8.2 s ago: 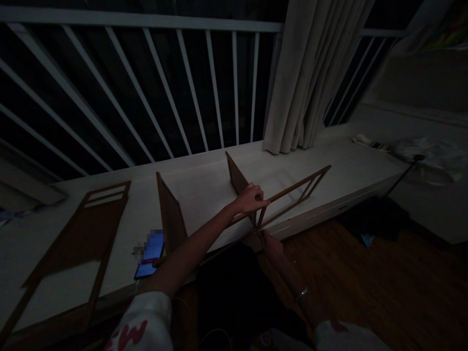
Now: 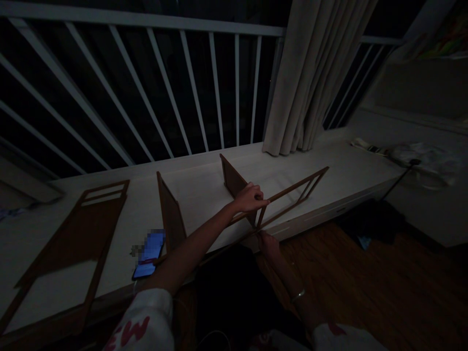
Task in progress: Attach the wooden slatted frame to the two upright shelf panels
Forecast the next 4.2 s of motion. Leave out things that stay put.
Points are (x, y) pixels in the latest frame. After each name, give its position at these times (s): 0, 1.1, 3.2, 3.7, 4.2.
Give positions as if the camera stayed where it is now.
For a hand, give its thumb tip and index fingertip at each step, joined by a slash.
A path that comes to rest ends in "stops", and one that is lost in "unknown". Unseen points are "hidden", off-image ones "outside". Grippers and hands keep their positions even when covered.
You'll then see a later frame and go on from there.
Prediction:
wooden slatted frame: (261, 215) (261, 214) (271, 215) (270, 219) (270, 219)
right hand: (259, 236)/(260, 237) (261, 237)/(260, 235) (277, 195)/(265, 197) stops

